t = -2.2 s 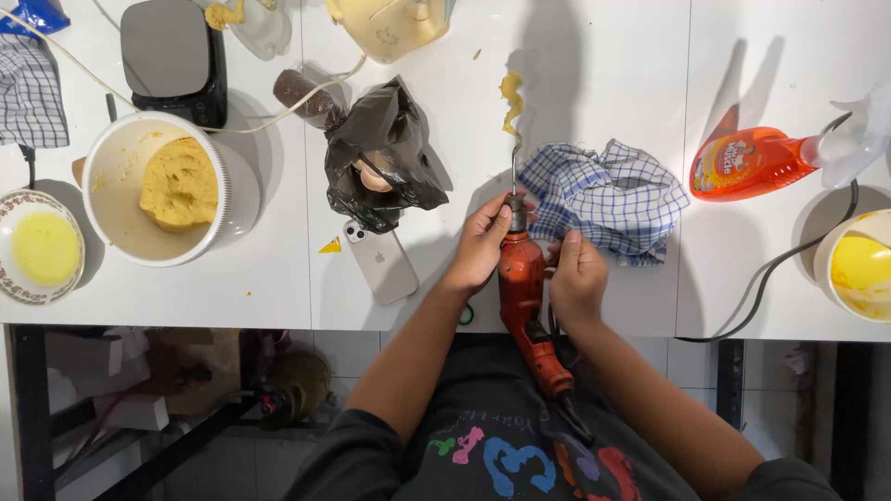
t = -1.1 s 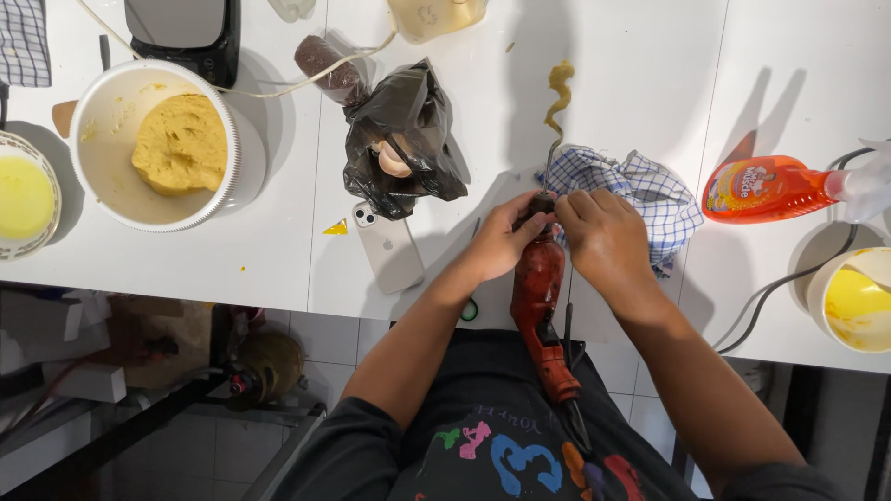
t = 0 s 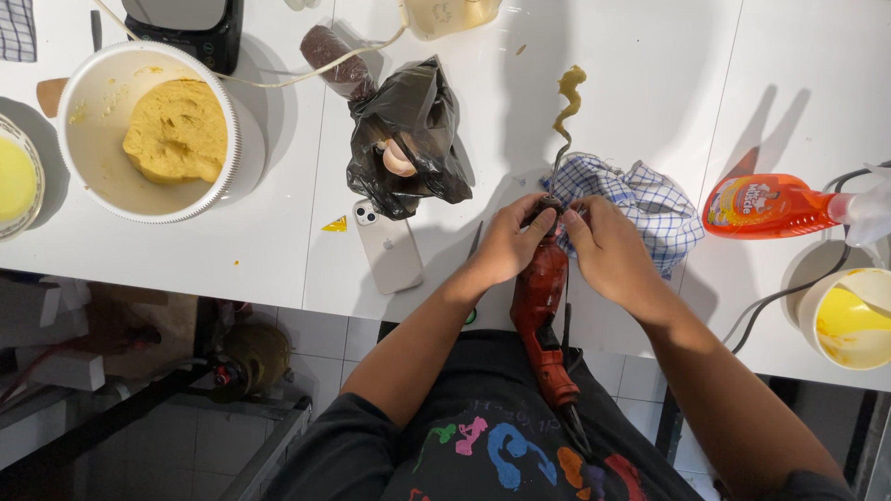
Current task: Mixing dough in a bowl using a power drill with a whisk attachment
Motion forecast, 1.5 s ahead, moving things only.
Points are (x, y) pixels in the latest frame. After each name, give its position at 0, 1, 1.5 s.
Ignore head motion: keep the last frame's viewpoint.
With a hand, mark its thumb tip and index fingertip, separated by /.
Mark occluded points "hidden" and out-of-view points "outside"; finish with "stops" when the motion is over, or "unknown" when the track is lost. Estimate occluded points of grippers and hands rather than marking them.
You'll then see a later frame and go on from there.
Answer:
red power drill: (540, 292) (526, 299) (523, 283)
spiral metal whisk attachment: (564, 125) (576, 130) (527, 113)
left hand: (556, 208)/(560, 202) (549, 211)/(550, 193) (515, 204)/(535, 195)
right hand: (570, 208)/(571, 209) (569, 213)/(569, 218) (617, 209)/(617, 196)

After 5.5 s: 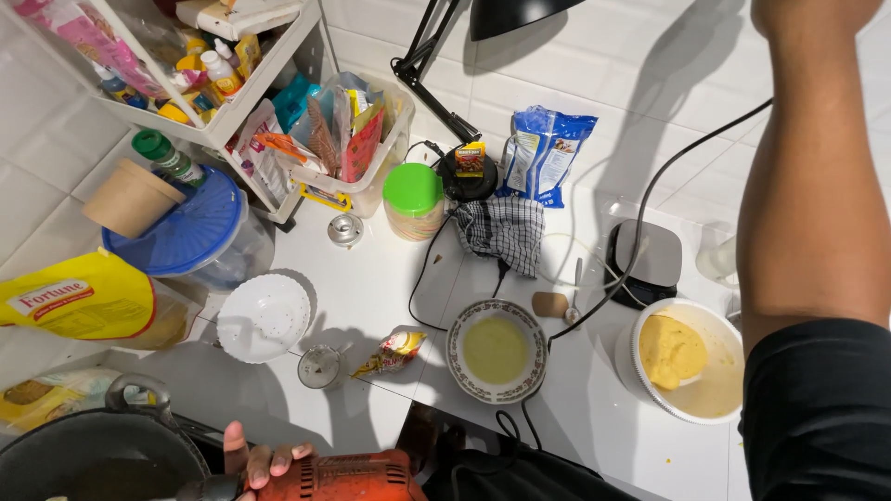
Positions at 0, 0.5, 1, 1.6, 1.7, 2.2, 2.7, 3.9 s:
red power drill: (338, 482) (348, 475) (357, 480) (585, 414) (665, 443) outside outside (754, 469)
spiral metal whisk attachment: hidden (111, 467) (135, 434) (286, 228) (355, 213) outside (760, 405) (706, 376)
white mixing bowl of dough: (685, 360) (685, 360) (685, 360) (685, 360) (685, 360) (685, 360) (685, 360) (700, 374)
left hand: (237, 470)/(239, 444) (272, 469)/(265, 405) (283, 458)/(280, 395) (511, 374)/(517, 277) (594, 395)/(620, 286) outside (672, 461)/(659, 439) (650, 327)/(640, 338)

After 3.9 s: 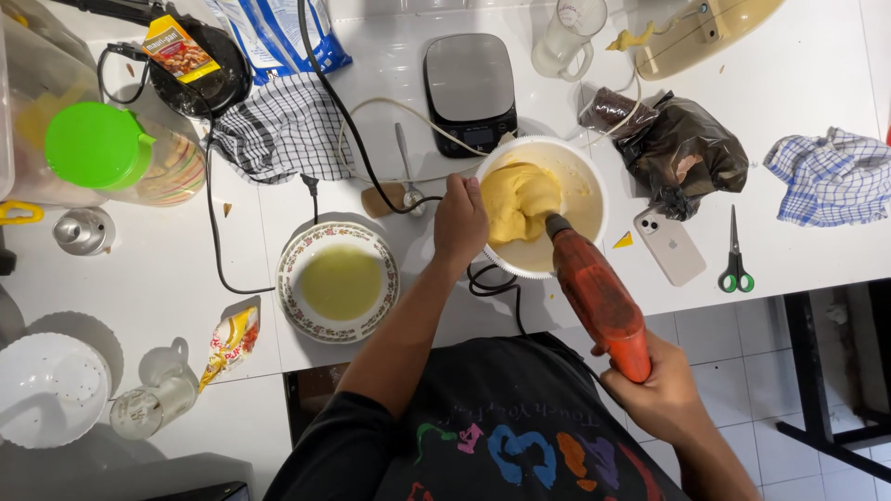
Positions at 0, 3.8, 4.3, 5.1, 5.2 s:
red power drill: (596, 292) (834, 297) (680, 310) (662, 249) (656, 245)
spiral metal whisk attachment: (537, 213) (513, 239) (519, 245) (534, 222) (528, 219)
white mixing bowl of dough: (540, 206) (546, 217) (534, 227) stops
left hand: (472, 179)/(471, 193) (490, 207)/(476, 204) (528, 249)/(507, 255) (517, 221)/(507, 238) (505, 217)/(496, 236)
right hand: (613, 375)/(600, 357) (886, 402)/(818, 365) (661, 367)/(661, 375) (639, 299)/(640, 290) (636, 296)/(637, 285)

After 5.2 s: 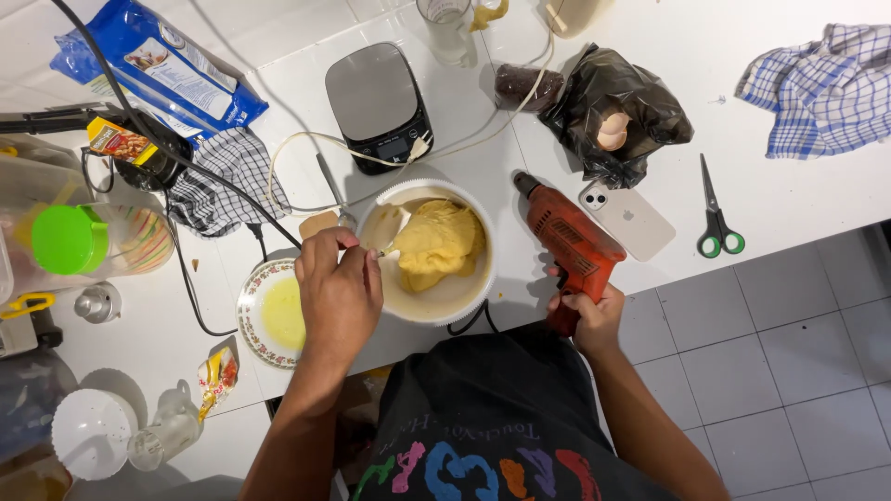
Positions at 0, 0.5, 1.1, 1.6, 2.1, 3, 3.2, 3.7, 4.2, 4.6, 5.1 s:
red power drill: (572, 239) (536, 240) (515, 231) stops
spiral metal whisk attachment: (391, 249) (363, 252) (356, 245) (366, 234) (377, 222) hidden hidden hidden (306, 257) (312, 263) (319, 258)
left hand: (367, 253)/(362, 273) (357, 252)/(350, 265) (358, 238)/(350, 248) (367, 208)/(358, 220) (373, 201)/(359, 216) (380, 212)/(379, 212) (371, 240)/(374, 244) (305, 238)/(313, 251) (315, 254)/(322, 265) (318, 277)/(325, 286) (323, 261)/(326, 270)
right hand: (563, 297)/(562, 285) (535, 269)/(552, 292) (474, 237)/(473, 226) (370, 218)/(377, 216) (402, 226)/(405, 204) (488, 242)/(507, 205) (548, 264)/(581, 238) (543, 276)/(572, 246) (502, 268)/(524, 234) (511, 255)/(528, 217) (510, 255)/(527, 220)

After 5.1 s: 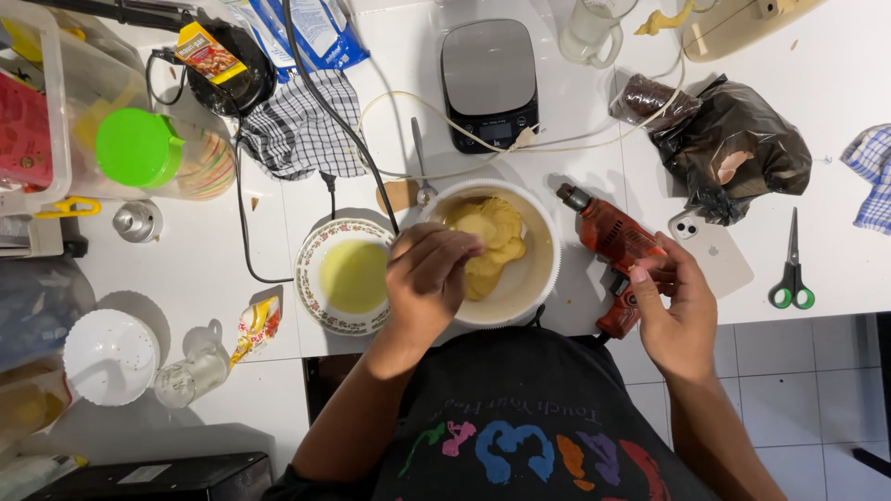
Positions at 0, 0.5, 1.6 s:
spiral metal whisk attachment: (477, 237) hidden (427, 271)
left hand: (481, 240)/(476, 250) (464, 254)/(468, 261) (418, 277)/(418, 315)
right hand: (637, 271)/(659, 239) (644, 279)/(660, 244) (591, 320)/(602, 278)

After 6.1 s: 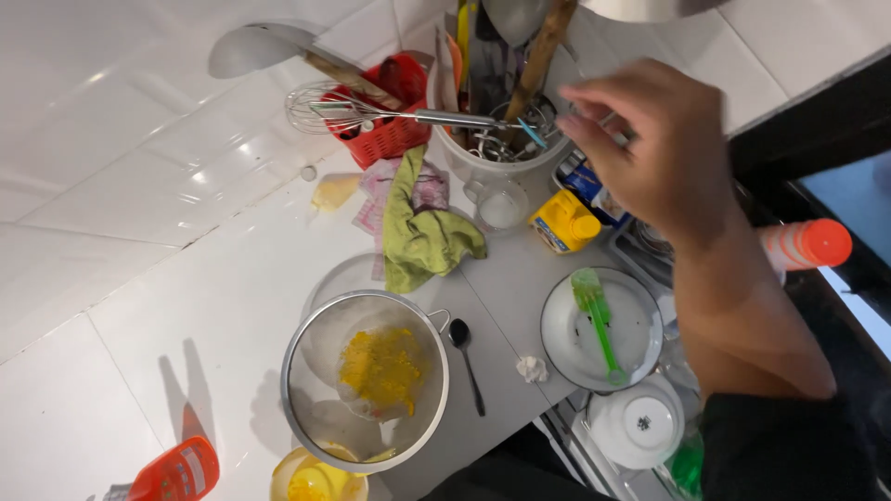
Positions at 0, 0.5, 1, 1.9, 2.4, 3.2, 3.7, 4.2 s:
orange spatula: (455, 63) (481, 62) (251, 337) outside outside outside outside outside
right hand: (561, 118)/(563, 97) (467, 18)/outside (313, 324)/(315, 325) outside outside outside outside outside

